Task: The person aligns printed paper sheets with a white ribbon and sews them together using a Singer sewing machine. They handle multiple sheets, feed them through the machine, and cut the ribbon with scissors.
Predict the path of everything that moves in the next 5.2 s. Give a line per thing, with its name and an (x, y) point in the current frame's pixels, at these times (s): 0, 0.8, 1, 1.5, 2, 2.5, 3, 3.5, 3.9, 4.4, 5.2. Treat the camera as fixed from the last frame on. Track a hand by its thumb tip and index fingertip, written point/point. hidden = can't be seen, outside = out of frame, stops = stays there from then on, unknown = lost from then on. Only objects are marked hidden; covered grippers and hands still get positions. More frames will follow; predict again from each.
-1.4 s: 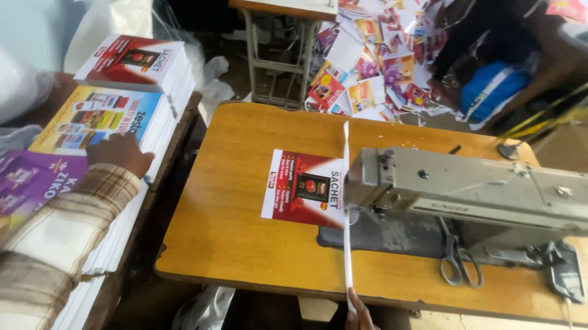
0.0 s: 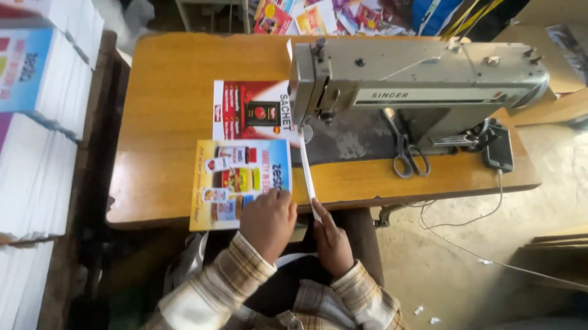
blue and yellow Zesta printed sheet: (241, 183) (263, 200) stops
left hand: (292, 200)/(283, 206) (328, 233)/(309, 222) (316, 216)/(304, 202) (313, 61)/outside (330, 72)/outside (319, 73)/outside (318, 105)/outside (311, 111)/outside (305, 112)/outside (262, 70)/outside (287, 187)/(282, 168)

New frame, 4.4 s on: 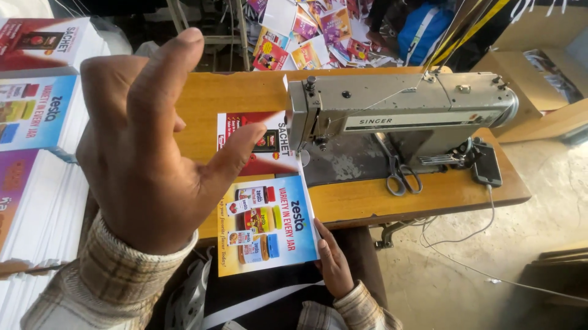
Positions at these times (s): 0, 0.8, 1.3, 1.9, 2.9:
left hand: (260, 114)/(187, 43) (287, 211)/(282, 193) (302, 209)/(291, 190) (301, 209)/(301, 195) (297, 205)/(306, 190)

